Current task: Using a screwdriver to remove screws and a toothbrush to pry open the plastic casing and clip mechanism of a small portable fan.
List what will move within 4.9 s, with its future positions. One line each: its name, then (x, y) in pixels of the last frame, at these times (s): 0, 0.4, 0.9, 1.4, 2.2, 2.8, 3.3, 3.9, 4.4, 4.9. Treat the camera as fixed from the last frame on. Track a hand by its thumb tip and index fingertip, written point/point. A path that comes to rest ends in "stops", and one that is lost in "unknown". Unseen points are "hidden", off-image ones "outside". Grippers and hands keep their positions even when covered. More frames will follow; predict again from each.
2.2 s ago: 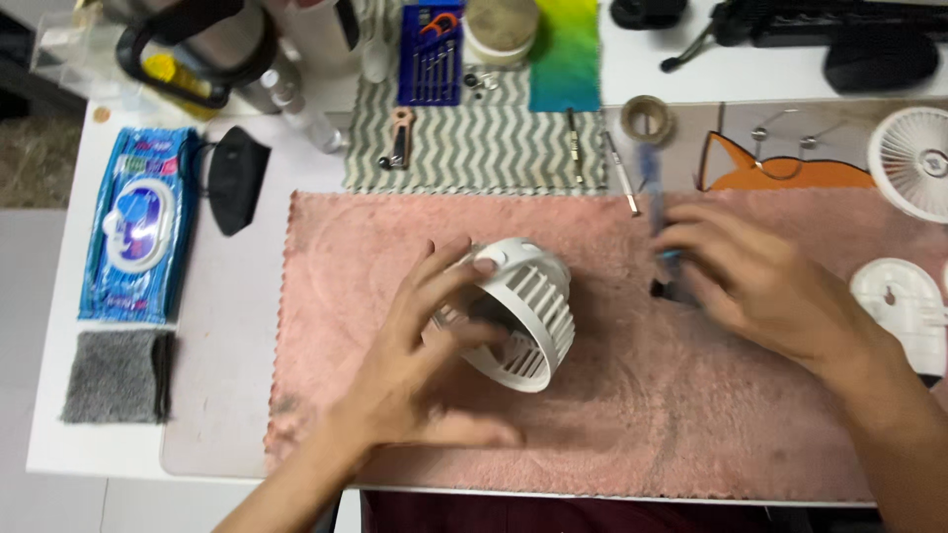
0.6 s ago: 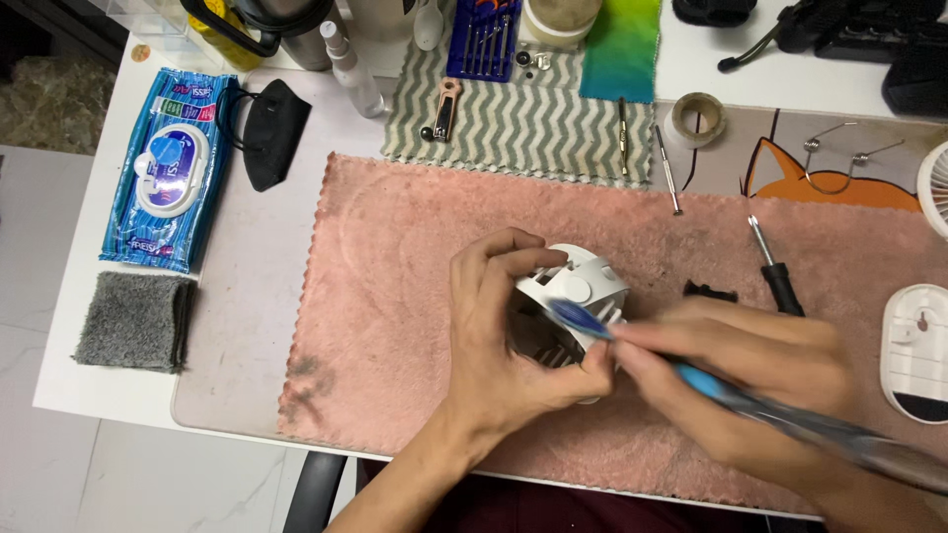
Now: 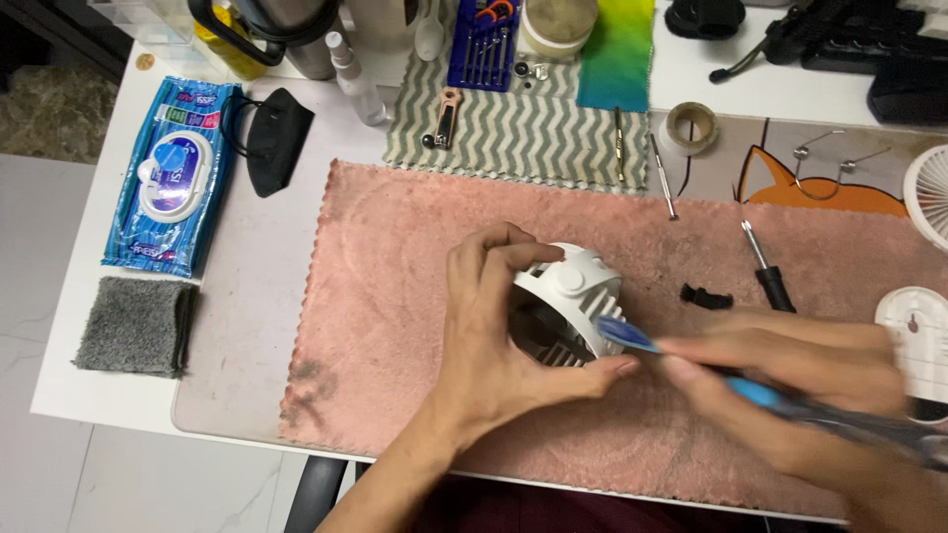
white fan body with grille: (567, 306) (490, 264) (524, 264) (523, 245) (497, 244) (483, 255) (510, 272) (462, 263) (464, 284) (462, 265)
blue and silver toothbrush: (778, 403) (818, 370) (760, 439) (748, 436) (683, 385) (706, 353) (698, 347) (694, 264) (704, 313) outside
left hand: (620, 372)/(552, 260) (445, 236)/(443, 188) (428, 244)/(539, 216) (413, 238)/(526, 208) (404, 250)/(472, 203) (502, 310)/(397, 223) (579, 356)/(451, 241) (371, 222)/(460, 206) (461, 250)/(502, 232) (351, 252)/(476, 199)
right hand: (667, 357)/(657, 338) (738, 312)/(752, 289) (629, 364)/(622, 328) (619, 364)/(612, 337) (597, 347)/(581, 331) (621, 340)/(606, 333) (606, 334)/(592, 311) (656, 238)/(637, 217) (618, 273)/(606, 256) outside/(323, 505)

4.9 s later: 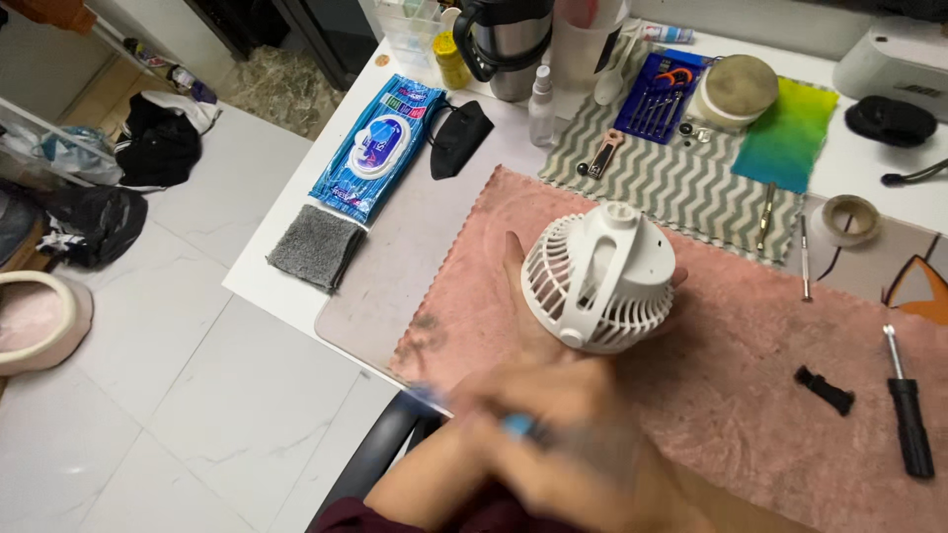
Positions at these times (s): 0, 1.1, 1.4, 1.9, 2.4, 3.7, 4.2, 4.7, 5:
white fan body with grille: (600, 278) (569, 280) (565, 281) (547, 292) (593, 267) (670, 305) (664, 313) (648, 278) (640, 277)
blue and silver toothbrush: (533, 432) (789, 375) (761, 342) (769, 212) (735, 205) (702, 207) stops
flat white clip plate with keyhole: outside outside outside outside outside outside outside outside (743, 419)
left hand: (512, 240)/(630, 227) (522, 253)/(626, 243) (537, 263)/(616, 256) (466, 291)/(532, 262) (567, 340)/(598, 249) (672, 326)/(676, 262) (667, 363)/(680, 263) (649, 328)/(669, 221) (623, 317)/(654, 214)
right hand: (499, 479)/(479, 401) (715, 341)/(717, 321) (688, 335)/(700, 316) (702, 205)/(711, 210) (769, 215)/(786, 200) (779, 333)/(773, 320) outside outside (784, 470)/(854, 416)

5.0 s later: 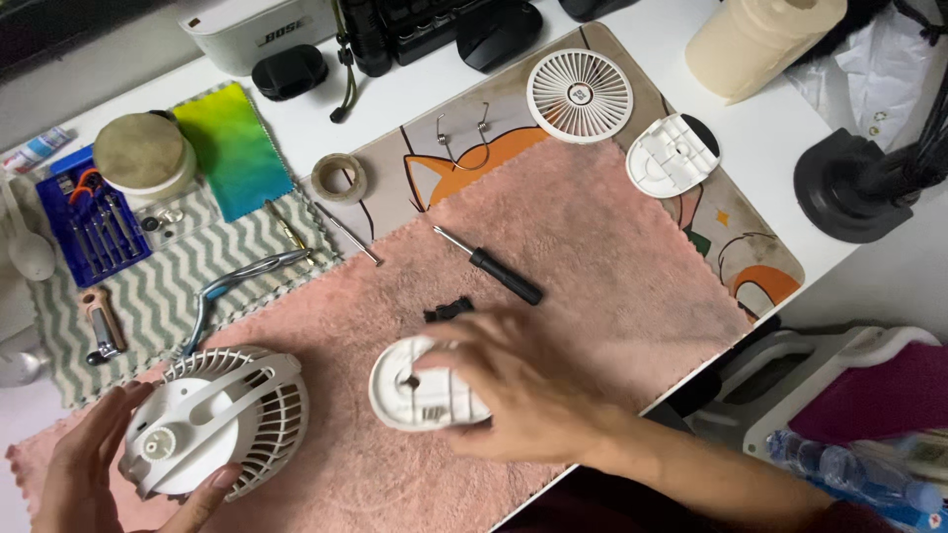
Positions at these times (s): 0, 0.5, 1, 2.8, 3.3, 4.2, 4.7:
flat white clip plate with keyhole: (432, 385) (430, 388) (438, 386) (382, 432) (382, 432) (346, 490) (379, 372)
curved white clip plate with round hole: (673, 155) (667, 154) (637, 235) (315, 364) (369, 332) (471, 322) (400, 294)
left hand: (234, 481)/(124, 395) (99, 512)/(121, 448) (413, 462)/(385, 350) unknown
right hand: (451, 436)/(428, 367) (669, 237)/(645, 132) (620, 310)/(596, 198) (325, 415)/(294, 394) (431, 379)/(390, 297) (532, 374)/(499, 187) (378, 276)/(340, 237)

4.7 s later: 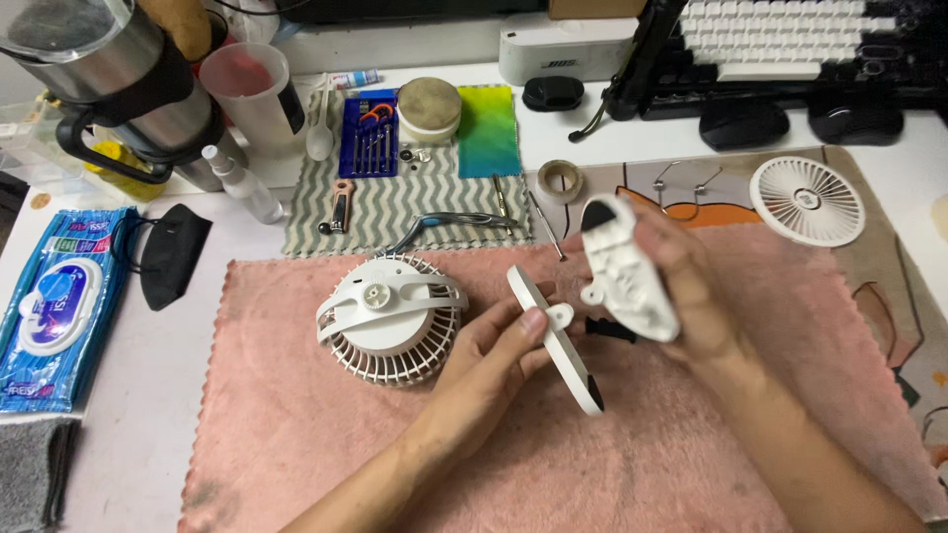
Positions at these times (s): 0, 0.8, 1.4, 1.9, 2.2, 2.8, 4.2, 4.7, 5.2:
flat white clip plate with keyhole: (555, 339) (526, 342) (525, 331) (514, 323) (514, 326) (516, 325) (537, 355) stops
curved white clip plate with round hole: (628, 271) (552, 315) (546, 312) (573, 305) (580, 313) (580, 316) (576, 340) (569, 337) (578, 340)
left hand: (541, 322)/(564, 310) (498, 301)/(546, 296) (534, 350)/(501, 279) (533, 369)/(501, 269) (534, 380)/(504, 269) (541, 383)/(508, 270) (545, 382)/(546, 304) (537, 369)/(542, 305) (547, 367)/(548, 311)
right hand: (641, 237)/(593, 206) (599, 394)/(561, 331) (570, 341)/(531, 284) (593, 366)/(584, 259) (588, 378)/(586, 260) (591, 382)/(588, 263) (558, 220)/(554, 212) (415, 163)/(404, 148) (425, 164)/(430, 161)

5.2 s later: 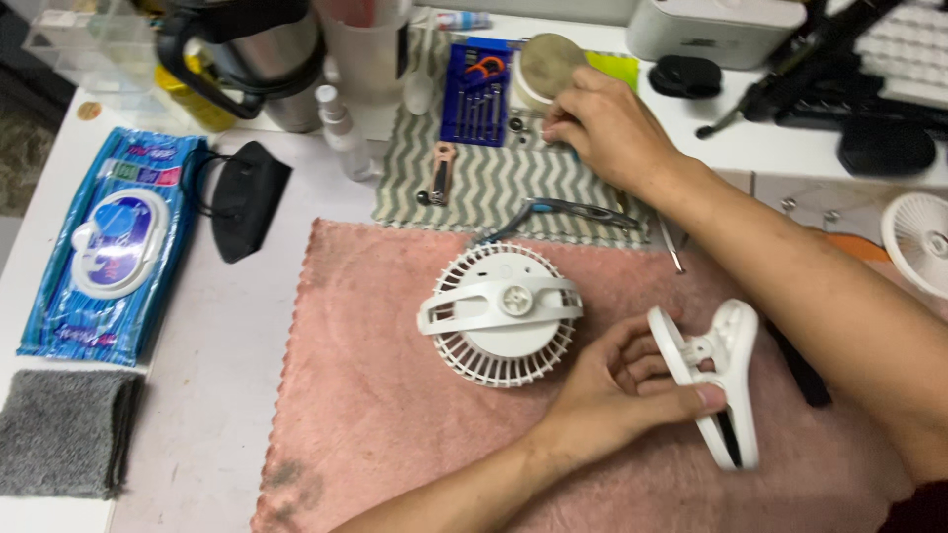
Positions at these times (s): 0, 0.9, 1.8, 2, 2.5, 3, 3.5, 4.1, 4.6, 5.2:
white fan body with grille: (499, 314) (499, 314) (499, 314) (499, 314) (499, 314) (512, 312) (544, 399) (549, 405) stops
flat white clip plate with keyhole: (692, 385) (688, 454) (515, 496) (414, 468) (369, 423) stops
curved white clip plate with round hole: (735, 379) (753, 480) (607, 487) (687, 401) (681, 400) (717, 434) (717, 449) (572, 375) (430, 296) (435, 304)
bunch of small screws and white fittings: (547, 130) (658, 321) stops
left hand: (707, 408)/(681, 333) (722, 489)/(722, 404) outside/(520, 463) outside/(408, 450) (490, 494)/(451, 384) (558, 378)/(530, 326) (627, 457)/(543, 461) (583, 482)/(586, 379) (398, 330)/(429, 309) (426, 358)/(437, 313)
right hand: (544, 139)/(549, 136) (696, 337)/(670, 318) outside/(610, 443) (715, 514)/(700, 400) (730, 494)/(691, 405) (790, 442)/(726, 395) (750, 493)/(729, 421) (597, 450)/(608, 406) (526, 144)/(517, 133) (522, 133)/(513, 118)

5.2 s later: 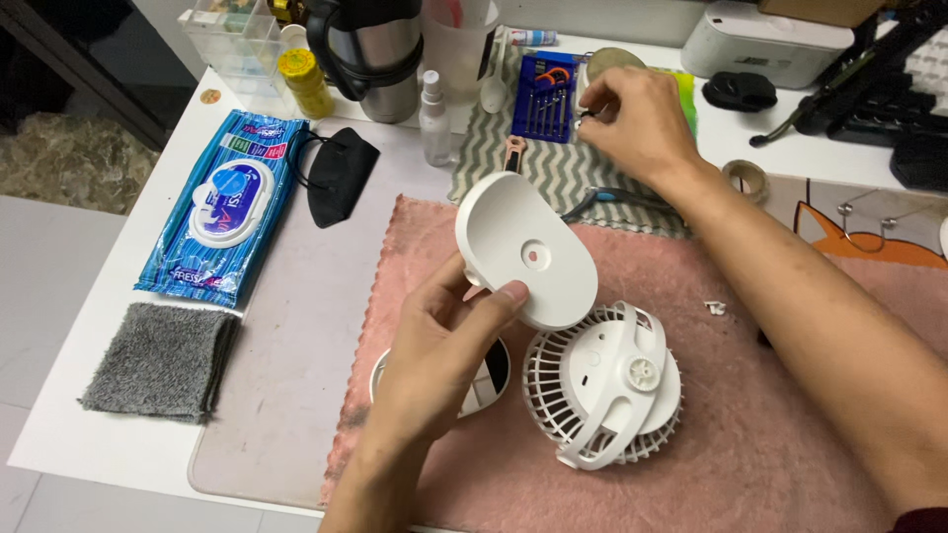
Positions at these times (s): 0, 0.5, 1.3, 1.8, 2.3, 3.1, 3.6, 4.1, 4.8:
white fan body with grille: (603, 385) (603, 385) (612, 360) hidden hidden hidden (582, 396) stops
curved white clip plate with round hole: (526, 250) (584, 328) (651, 387) (645, 381) (644, 388) (645, 384) (643, 380) (650, 381) (642, 375)
small black rubber washer: (584, 114) (720, 256) (728, 294) (717, 302) (713, 307) (733, 304) (693, 358) (675, 329) (518, 221)
left hand: (517, 295)/(524, 263) (648, 437)/(575, 295) (670, 463)/(689, 273) (652, 437)/(687, 294) (656, 435)/(689, 323) (655, 445)/(683, 313) (648, 452)/(671, 305) (639, 419)/(668, 314) (513, 224)/(516, 230)
right hand: (590, 130)/(583, 116) (731, 274)/(716, 253) (745, 307)/(734, 295) (735, 313)/(722, 303) (731, 316)/(719, 306) (746, 322)/(738, 289) (717, 380)/(708, 361) (684, 349)/(686, 327) (583, 124)/(580, 122)

